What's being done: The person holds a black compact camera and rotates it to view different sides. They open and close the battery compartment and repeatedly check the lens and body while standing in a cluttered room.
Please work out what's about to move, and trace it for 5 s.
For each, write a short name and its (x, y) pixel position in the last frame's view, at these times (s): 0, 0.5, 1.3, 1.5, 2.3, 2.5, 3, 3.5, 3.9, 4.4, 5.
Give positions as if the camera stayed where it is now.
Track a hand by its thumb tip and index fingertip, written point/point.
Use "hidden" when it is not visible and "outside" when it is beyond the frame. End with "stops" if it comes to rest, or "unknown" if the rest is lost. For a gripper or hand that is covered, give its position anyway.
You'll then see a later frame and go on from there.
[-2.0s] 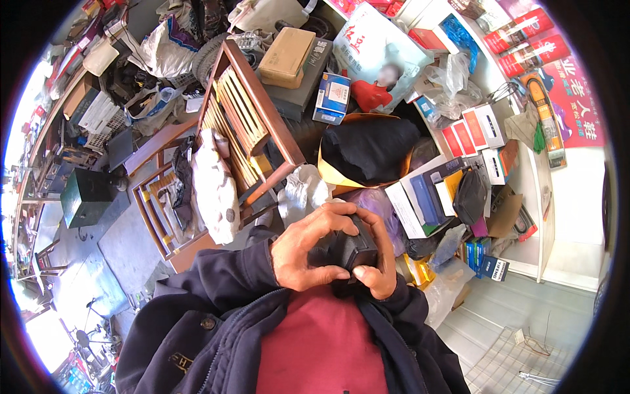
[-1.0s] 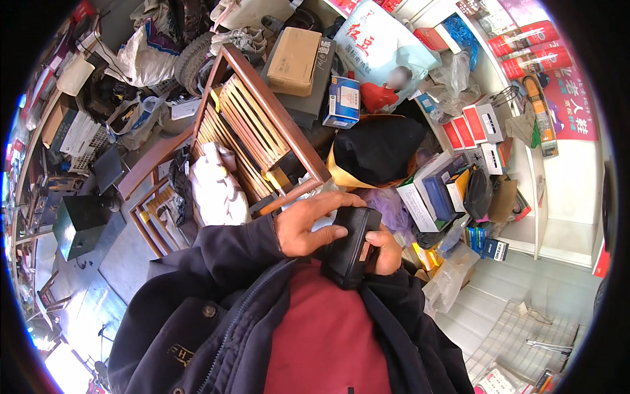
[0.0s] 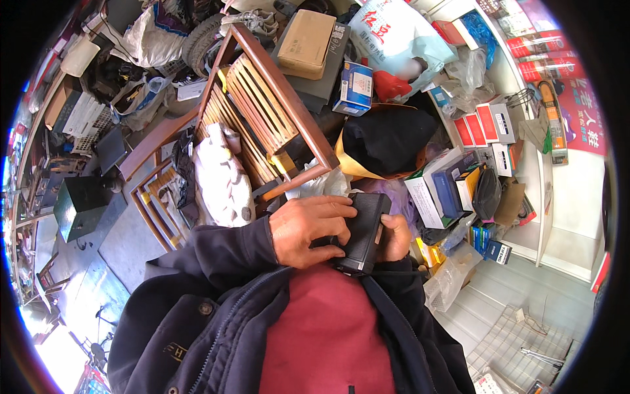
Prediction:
black compact camera: (362, 233) (353, 252) (357, 246) (358, 246) (352, 246) (355, 245) (353, 241) (356, 239) (353, 246) (356, 257) (357, 235)
left hand: (335, 256)/(341, 242) (329, 267)/(370, 242) (318, 259)/(346, 217) (321, 263)/(336, 238) (322, 267)/(322, 255) (321, 270)/(337, 256) (320, 248)/(324, 232) (338, 262)/(339, 253) (334, 265)/(349, 243) (334, 263)/(373, 245) (333, 251)/(352, 197)
right hand: (389, 214)/(362, 199) (378, 228)/(354, 217) (391, 234)/(358, 215) (391, 233)/(358, 210) (378, 227)/(351, 213) (379, 225)/(353, 214) (382, 225)/(354, 210) (376, 220)/(354, 211) (373, 223)/(349, 211) (371, 221)/(346, 206) (369, 247)/(363, 189)

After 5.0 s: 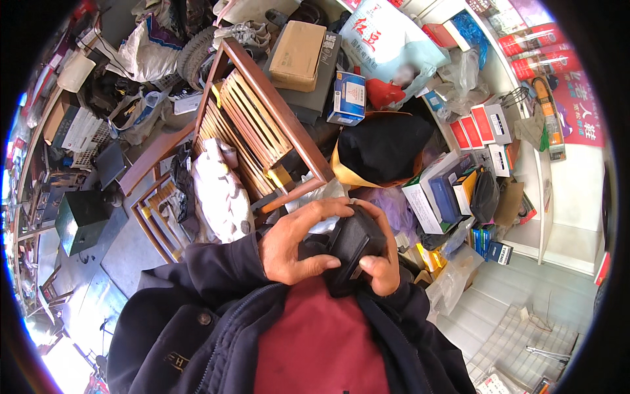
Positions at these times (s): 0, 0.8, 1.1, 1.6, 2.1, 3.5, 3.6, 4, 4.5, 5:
black compact camera: (352, 248) (347, 251) (344, 254) (365, 254) (361, 257) (359, 267) (360, 269) (358, 265) (356, 253) (354, 251)
left hand: (330, 264)/(346, 211) (337, 286)/(352, 231) (331, 283)/(352, 235) (327, 274)/(346, 225) (327, 273)/(343, 235) (343, 282)/(364, 255) (342, 280)/(371, 256) (332, 265)/(365, 246) (329, 291)/(348, 219) (337, 258)/(339, 202)
right hand: (364, 260)/(358, 202) (345, 275)/(358, 208) (340, 275)/(352, 216) (395, 243)/(376, 208) (393, 243)/(369, 212) (372, 236)/(354, 206) (372, 236)/(355, 208) (379, 237)/(356, 211) (386, 234)/(360, 207) (382, 236)/(356, 206)

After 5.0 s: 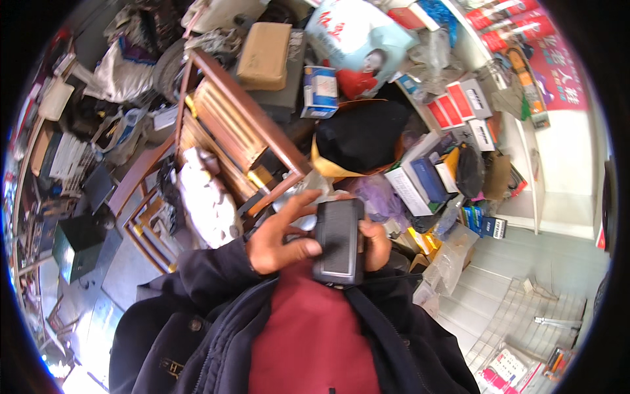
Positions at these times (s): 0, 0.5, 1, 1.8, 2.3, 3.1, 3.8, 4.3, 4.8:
black compact camera: (339, 240) (328, 239) (341, 240) (395, 240) (389, 230) (365, 218) (372, 219) (353, 234) (341, 233)
left hand: (320, 248)/(317, 193) (317, 210)/(330, 197) (328, 209)/(339, 202) (373, 226)/(374, 219) (369, 228)/(371, 215) (344, 237)/(358, 188) (356, 226)/(361, 191) (362, 241)/(368, 185) (340, 207)/(349, 181)
right hand: (365, 222)/(336, 195) (348, 221)/(328, 195) (362, 222)/(342, 199) (421, 235)/(408, 210) (418, 229)/(409, 194) (388, 216)/(379, 190) (387, 222)/(386, 194) (379, 223)/(364, 195) (367, 218)/(363, 193)

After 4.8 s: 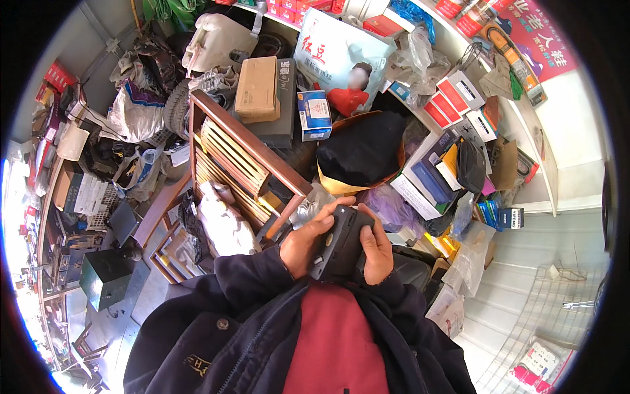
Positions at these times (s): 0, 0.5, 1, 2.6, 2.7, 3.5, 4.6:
black compact camera: (341, 244) (323, 244) (319, 254) (322, 263) (321, 263) (319, 258) (302, 229)
left hand: (332, 219)/(343, 195) (313, 211)/(329, 199) (315, 224)/(319, 201) (323, 238)/(331, 214) (322, 236)/(335, 221) (313, 230)/(315, 202) (275, 202)/(301, 189)
right hand: (365, 228)/(361, 205) (336, 264)/(340, 233) (330, 278)/(334, 254) (331, 289)/(337, 262) (330, 290)/(336, 264) (333, 287)/(341, 261) (336, 266)/(325, 263)

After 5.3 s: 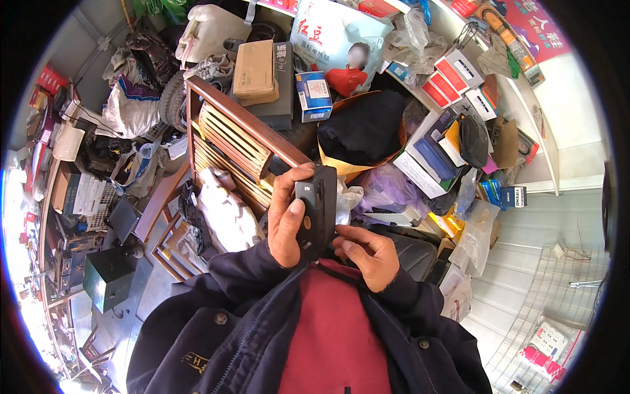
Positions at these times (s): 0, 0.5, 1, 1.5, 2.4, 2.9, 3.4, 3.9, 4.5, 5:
black compact camera: (316, 213) (312, 211) (323, 210) (323, 209) (321, 214) (326, 216) (328, 219) (332, 215) (340, 204) (359, 199)
left hand: (298, 203)/(306, 169) (294, 193)/(307, 169) (305, 187)/(316, 164) (309, 186)/(319, 164) (308, 191)/(317, 169) (313, 192)/(324, 170) (315, 194)/(326, 174) (325, 191)/(333, 170) (336, 176)/(346, 162) (365, 166)/(373, 156)
right hand: (345, 242)/(336, 229) (339, 240)/(336, 225) (326, 241)/(340, 198) (326, 240)/(340, 197) (329, 243)/(340, 199) (330, 247)/(344, 203) (326, 250)/(342, 204) (327, 245)/(343, 203) (328, 235)/(348, 193) (349, 223)/(367, 185)

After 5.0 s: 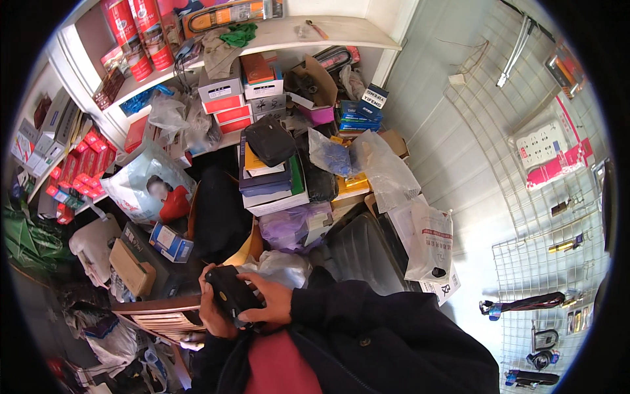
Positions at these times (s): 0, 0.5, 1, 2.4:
black compact camera: (234, 296) (244, 301) (241, 307) (263, 309)
left hand: (207, 284)/(212, 263) (216, 285)/(226, 267) (212, 293)/(221, 275) (230, 316)/(227, 290)
right hand: (242, 319)/(239, 273) (247, 320)/(249, 278) (273, 294)/(269, 278) (355, 279)/(351, 279)

